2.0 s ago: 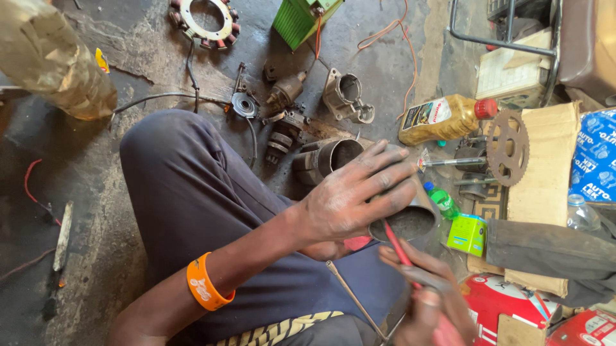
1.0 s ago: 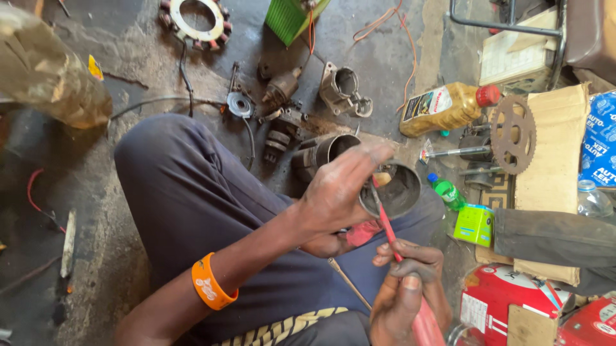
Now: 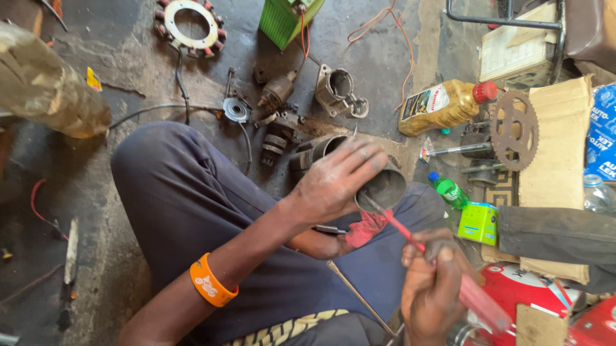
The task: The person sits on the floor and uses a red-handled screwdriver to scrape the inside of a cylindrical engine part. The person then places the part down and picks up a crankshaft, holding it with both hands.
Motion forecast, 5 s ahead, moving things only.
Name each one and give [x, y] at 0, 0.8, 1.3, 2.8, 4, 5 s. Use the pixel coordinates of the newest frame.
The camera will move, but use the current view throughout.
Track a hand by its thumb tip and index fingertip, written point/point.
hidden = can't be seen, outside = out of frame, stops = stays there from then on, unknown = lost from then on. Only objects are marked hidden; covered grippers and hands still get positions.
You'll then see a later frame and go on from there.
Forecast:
red-handled screwdriver: [438, 265] [406, 240] [419, 271] [426, 275] [377, 249] [408, 249]
left hand: [370, 199]/[384, 156] [366, 203]/[378, 160] [372, 193]/[395, 173] [355, 200]/[390, 166] [366, 195]/[391, 173] [366, 189]/[389, 170]
right hand: [451, 251]/[428, 262] [403, 222]/[386, 229] [424, 264]/[408, 265] [436, 285]/[431, 277] [364, 241]/[364, 234] [399, 240]/[396, 242]

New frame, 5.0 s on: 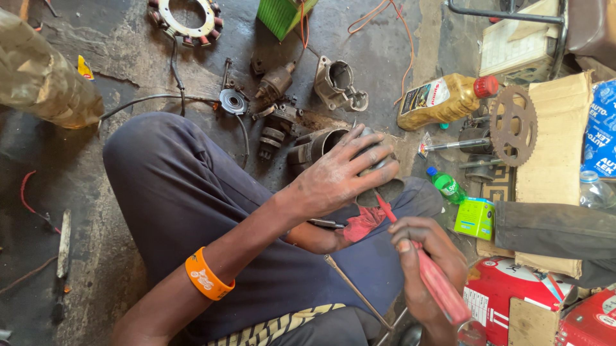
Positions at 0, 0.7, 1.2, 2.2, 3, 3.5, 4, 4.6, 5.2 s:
red-handled screwdriver: [412, 248] [397, 260] [427, 271] [417, 240] [374, 221] [454, 237] [403, 196] [398, 204] [378, 203]
hollow metal cylinder housing: [376, 183] [379, 180] [384, 187] [391, 179] [374, 166] [359, 133] [346, 122] [359, 140] [354, 151]
left hand: [370, 186]/[394, 166] [377, 199]/[395, 158] [370, 186]/[403, 169] [380, 189]/[408, 153] [366, 178]/[383, 137] [370, 152]/[360, 96] [365, 143]/[346, 90] [370, 165]/[359, 111] [364, 181]/[355, 124]
right hand: [404, 239]/[400, 241] [395, 259]/[388, 257] [420, 267]/[412, 267] [416, 235]/[404, 233] [357, 222]/[364, 217] [469, 249]/[459, 239] [417, 196]/[410, 193] [422, 199]/[407, 200] [409, 195]/[396, 185]

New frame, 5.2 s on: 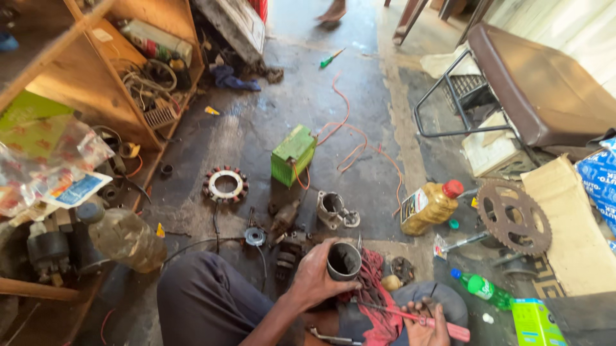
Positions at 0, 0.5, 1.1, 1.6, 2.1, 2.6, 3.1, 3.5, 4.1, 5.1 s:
red-handled screwdriver: [414, 317] [413, 318] [413, 318] [413, 317] [411, 319] [494, 323] [416, 304] [395, 288] [402, 295] [439, 309]
hollow metal cylinder housing: [343, 261] [345, 268] [355, 275] [354, 273] [352, 272] [356, 274] [357, 276] [355, 278] [349, 274] [345, 272]
left hand: [358, 287]/[339, 239] [355, 298]/[349, 248] [357, 303]/[359, 253] [357, 301]/[359, 250] [356, 300]/[357, 249] [359, 303]/[360, 251] [360, 306]/[360, 252] [357, 304]/[360, 255] [353, 302]/[354, 250] [354, 301]/[347, 249]
right hand: [443, 302]/[426, 293] [445, 288]/[424, 280] [446, 288]/[423, 279] [440, 303]/[424, 295] [439, 304]/[422, 295] [515, 305]/[467, 287] [413, 314]/[411, 298] [389, 303]/[393, 288] [400, 318]/[398, 294] [454, 324]/[451, 300]

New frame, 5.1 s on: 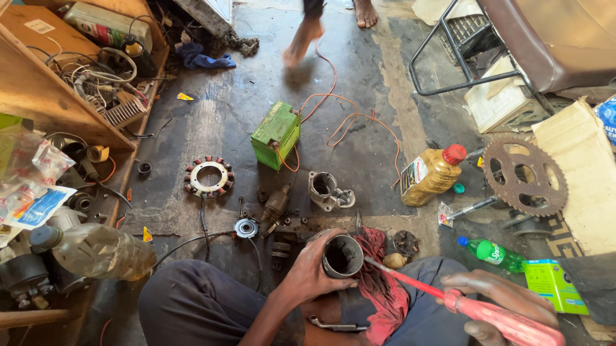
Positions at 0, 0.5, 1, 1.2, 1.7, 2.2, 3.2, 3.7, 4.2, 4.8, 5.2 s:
red-handled screwdriver: [445, 297] [400, 283] [428, 299] [426, 303] [414, 297] [412, 292] [412, 301] [400, 292] [419, 293] [430, 284] [438, 304]
hollow metal cylinder housing: [342, 257] [348, 265] [350, 258] [350, 257] [351, 254] [354, 256] [356, 254] [365, 263] stops
left hand: [354, 287]/[342, 232] [353, 292]/[350, 239] [351, 284]/[350, 233] [354, 280]/[350, 231] [357, 279]/[351, 230] [358, 283]/[357, 233] [360, 281]/[355, 231] [371, 288]/[372, 236] stops
right hand: [463, 314]/[459, 284] [393, 289]/[396, 279] [429, 296]/[419, 286] [432, 303]/[420, 290] [418, 300]/[413, 285] [430, 296]/[411, 286] [446, 306]/[417, 299] [404, 298]/[397, 280] [423, 294]/[414, 289] [443, 296]/[435, 284] [435, 303]/[419, 297]

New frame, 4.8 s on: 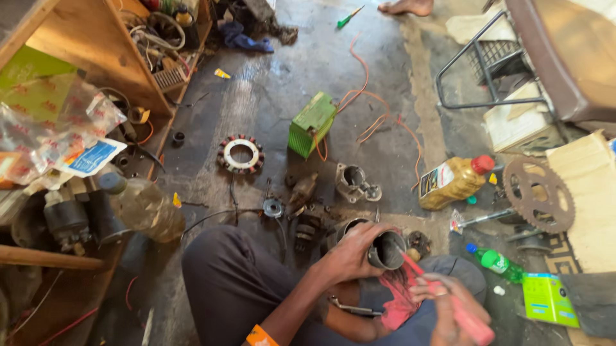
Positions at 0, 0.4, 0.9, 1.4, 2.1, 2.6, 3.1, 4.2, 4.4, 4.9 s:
red-handled screwdriver: [429, 283] [436, 301] [407, 301] [412, 300] [442, 284] [423, 286] [420, 294] [416, 304] [414, 295] [416, 307]
hollow metal cylinder housing: [385, 250] [383, 252] [384, 255] [384, 253] [389, 256] [390, 258] [385, 260] stops
left hand: [382, 273]/[395, 231] [379, 275]/[392, 233] [380, 280]/[394, 236] [381, 278]/[395, 235] [383, 280]/[399, 234] [380, 281]/[398, 235] [377, 281]/[396, 236] stops
right hand: [441, 294]/[433, 284] [434, 299]/[419, 293] [410, 297]/[401, 293] [423, 293]/[409, 287] [448, 285]/[433, 281] [444, 295]/[426, 286] [419, 292]/[403, 291] [415, 304]/[405, 301] [419, 303]/[410, 300] [420, 312]/[409, 311]

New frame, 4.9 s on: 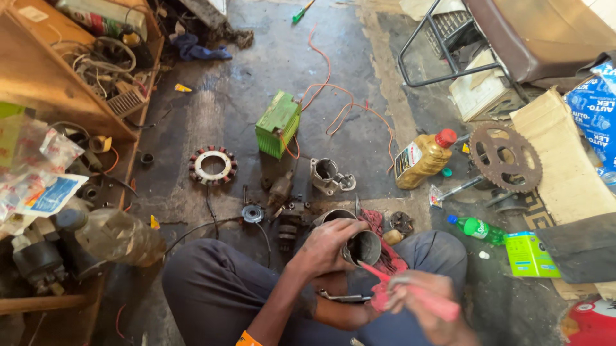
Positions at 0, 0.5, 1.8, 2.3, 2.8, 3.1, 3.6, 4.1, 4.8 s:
red-handled screwdriver: [399, 285] [448, 302] [395, 270] [393, 266] [414, 248] [378, 258] [424, 246] [430, 246] [440, 274]
hollow metal cylinder housing: [361, 248] [356, 243] [349, 229] [352, 227] [356, 234] [353, 223] [358, 242] stops
left hand: [357, 269]/[368, 225] [354, 262]/[357, 217] [356, 252]/[354, 215] [358, 251]/[352, 215] [353, 259]/[355, 215] [364, 247]/[348, 205] [355, 263]/[362, 219] [355, 263]/[361, 219] [360, 265]/[363, 219]
right hand: [403, 290]/[393, 291] [461, 305]/[442, 301] [399, 277]/[393, 259] [395, 271]/[389, 257] [434, 250]/[414, 245] [385, 274]/[379, 262] [444, 237]/[432, 245] [428, 245]/[420, 248] [426, 258]/[421, 260]

